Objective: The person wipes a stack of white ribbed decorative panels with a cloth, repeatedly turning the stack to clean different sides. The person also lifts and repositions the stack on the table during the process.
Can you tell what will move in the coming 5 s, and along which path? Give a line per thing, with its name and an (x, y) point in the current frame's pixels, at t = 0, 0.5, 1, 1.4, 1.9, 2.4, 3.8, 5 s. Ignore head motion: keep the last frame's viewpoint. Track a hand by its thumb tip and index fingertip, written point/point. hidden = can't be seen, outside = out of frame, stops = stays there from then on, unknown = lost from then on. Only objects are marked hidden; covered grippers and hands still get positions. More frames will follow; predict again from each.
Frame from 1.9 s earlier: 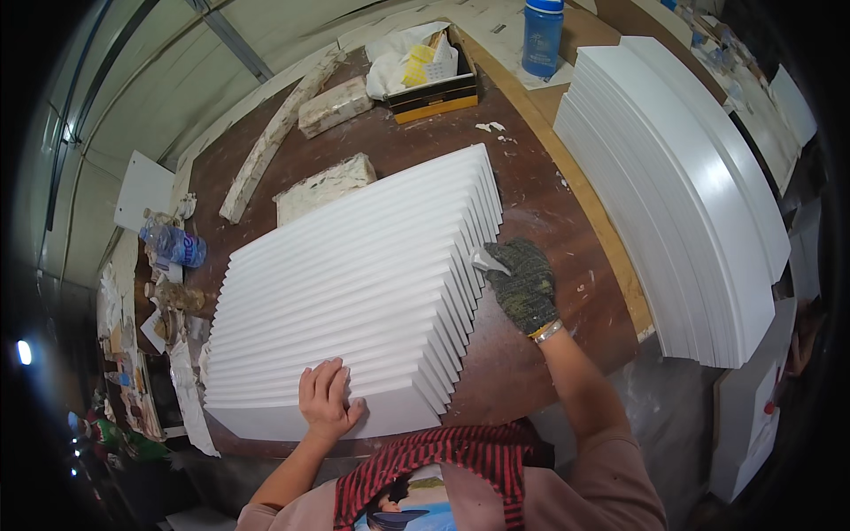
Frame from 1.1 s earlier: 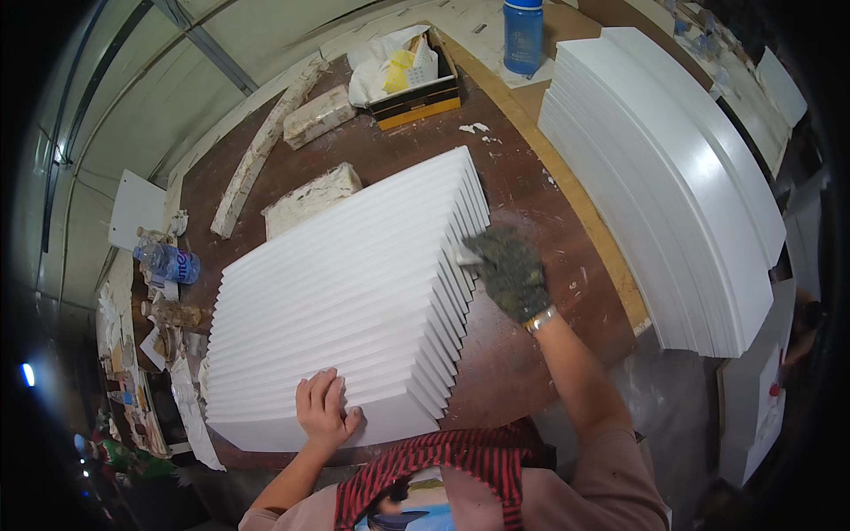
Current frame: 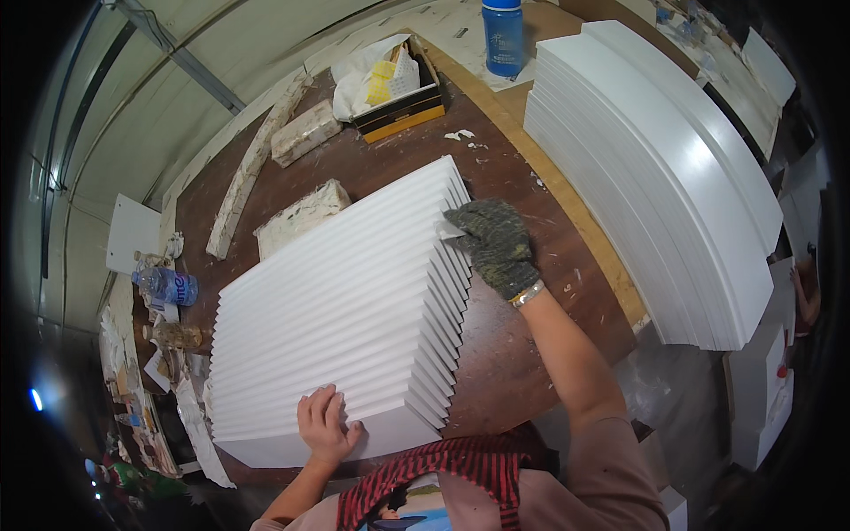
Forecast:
small metal scraper: (450, 230) (461, 244) (477, 262) (475, 243) (469, 195) (464, 174) (259, 416) hidden
white cloth: hidden (199, 369) (199, 369) (199, 369) (199, 369) (199, 369) (199, 369) (293, 430)
left hand: (358, 419)/(337, 396) (359, 419)/(338, 397) (358, 420)/(337, 399) (358, 422)/(336, 400) (359, 423)/(337, 401) (360, 424)/(337, 403) (272, 414)/(248, 411) (320, 483)/(316, 466)
right hand: (464, 244)/(458, 229) (468, 256)/(458, 243) (477, 250)/(469, 244) (479, 231)/(469, 222) (478, 199)/(472, 194) (468, 174)/(466, 175) (384, 425)/(383, 379) (372, 437)/(370, 415)

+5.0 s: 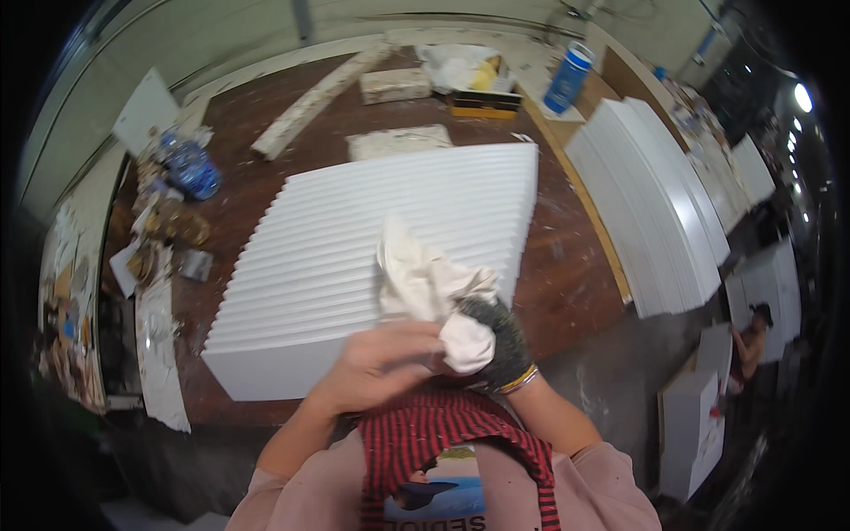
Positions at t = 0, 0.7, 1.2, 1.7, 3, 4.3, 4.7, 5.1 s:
white cloth: (432, 292) (518, 298) (499, 303) (499, 311) (501, 297) (501, 316) (504, 307) (510, 342)
left hand: (427, 370)/(440, 340) (415, 345)/(411, 303) (418, 344)/(414, 305) (418, 343)/(419, 303) (596, 365)/(599, 340) (454, 447)/(472, 364) (449, 343)/(454, 293) (446, 334)/(442, 296)
right hand: (454, 337)/(459, 312) (511, 306)/(520, 291) (475, 323)/(506, 293) (487, 324)/(501, 295) (486, 333)/(486, 305) (489, 329)/(494, 303) (495, 319)/(505, 291) (491, 355)/(493, 318)

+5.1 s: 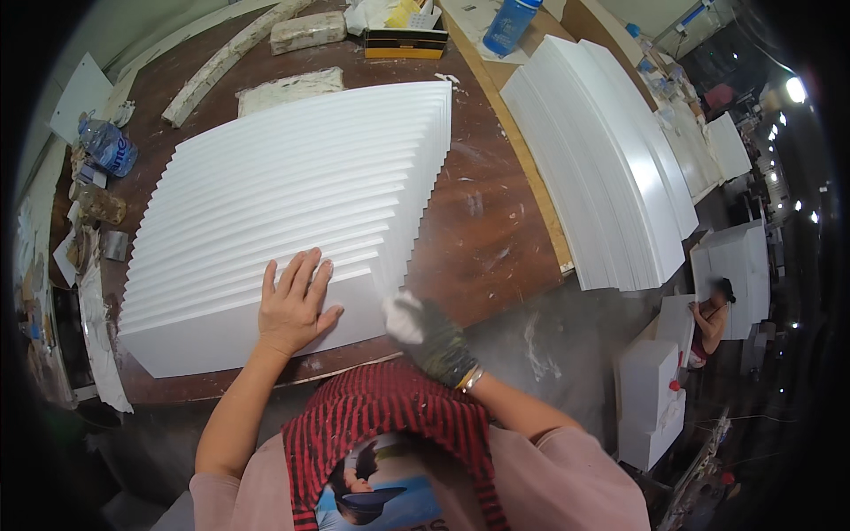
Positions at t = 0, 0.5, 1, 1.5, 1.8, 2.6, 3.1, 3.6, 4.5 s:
white cloth: (402, 317) (407, 217) (402, 212) (423, 255) (407, 214) (416, 176) (439, 193) (455, 132) (449, 127)
left hand: (335, 305)/(323, 263) (325, 306)/(314, 265) (324, 307)/(312, 266) (332, 309)/(320, 269) (331, 310)/(315, 273) (327, 317)/(305, 282) stops
right hand: (388, 329)/(387, 287) (406, 250)/(416, 203) (398, 238)/(405, 199) (426, 252)/(411, 224) (421, 230)/(410, 189) (427, 184)/(422, 151) (441, 188)/(431, 163) (461, 137)/(454, 116) (451, 145)/(452, 120)

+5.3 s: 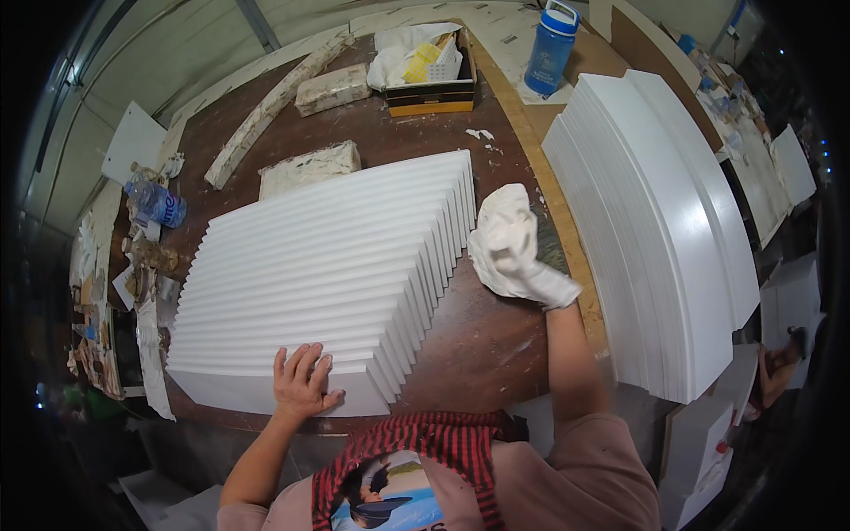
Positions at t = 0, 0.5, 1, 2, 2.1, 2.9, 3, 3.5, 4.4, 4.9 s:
white cloth: (510, 243) (474, 304) (477, 297) (462, 256) (445, 266) (425, 270) (438, 322) (434, 346) (401, 327) (422, 375)
right hand: (503, 243)/(490, 227) (434, 317)/(427, 287) (439, 303)/(439, 269) (468, 256)/(471, 233) (462, 266)/(465, 241) (435, 322)/(436, 292) (433, 346)/(426, 315) (427, 368)/(416, 335) (413, 378)/(395, 354) (407, 402)/(389, 379)

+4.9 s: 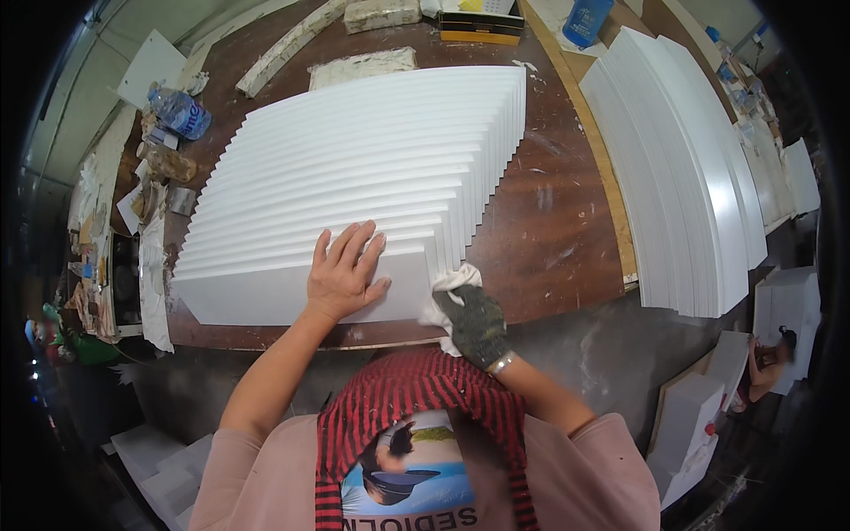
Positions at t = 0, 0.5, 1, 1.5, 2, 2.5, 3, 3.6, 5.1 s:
stack of white ribbed panels: (352, 190) (352, 190) (352, 190) (352, 190) (352, 190) (352, 190) (359, 204) (372, 223) (356, 268)
white cloth: (452, 292) (456, 301) (487, 239) (508, 147) (508, 131) (271, 194) (217, 168) stops
left hand: (387, 277)/(378, 238) (387, 275)/(381, 236) (382, 282)/(372, 243) (378, 291)/(362, 257) (385, 288)/(375, 254) (236, 200)/(220, 181) (272, 113)/(274, 109) (267, 131)/(266, 136) (159, 270)/(186, 254)
right hand: (448, 307)/(432, 280) (457, 316)/(455, 290) (497, 223)/(497, 200) (521, 133)/(523, 110) (516, 132)/(515, 107) (425, 239)/(430, 191) (525, 213)/(531, 193) (542, 98)/(539, 96) (527, 223)/(522, 207)

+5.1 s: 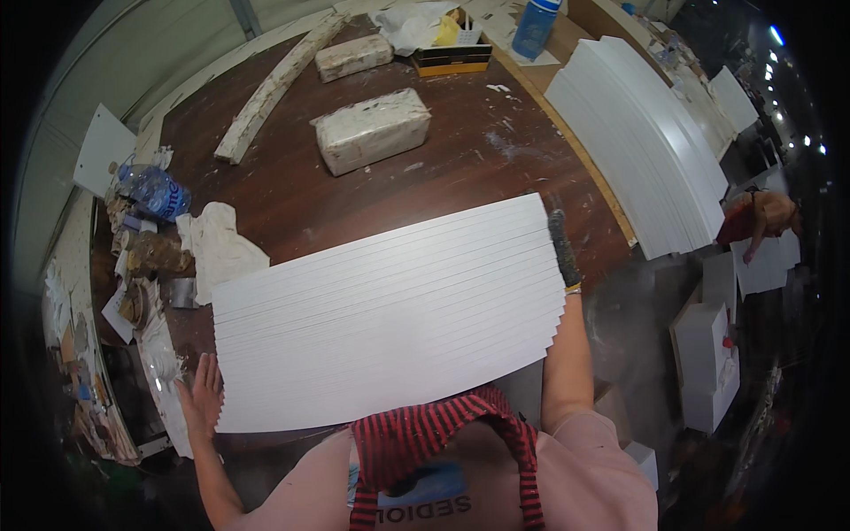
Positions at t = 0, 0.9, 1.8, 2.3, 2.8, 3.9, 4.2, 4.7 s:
stack of white ribbed panels: (388, 316) (394, 315) (363, 338) (351, 343) (347, 319) (455, 271) (456, 270) (450, 285)
left hand: (178, 378)/(206, 352) (192, 305)/(223, 280) (285, 484)/(285, 458) (297, 494)/(294, 462) (278, 481)/(278, 457) (468, 443)/(464, 408) (511, 420)/(506, 394) (236, 208)/(250, 195)
right hand: (542, 226)/(529, 214) (530, 228)/(526, 209) (334, 173)/(319, 170) (398, 126)/(371, 145) (468, 406)/(449, 397) (598, 290)/(576, 284) (624, 264)/(606, 258) (638, 333)/(633, 323)

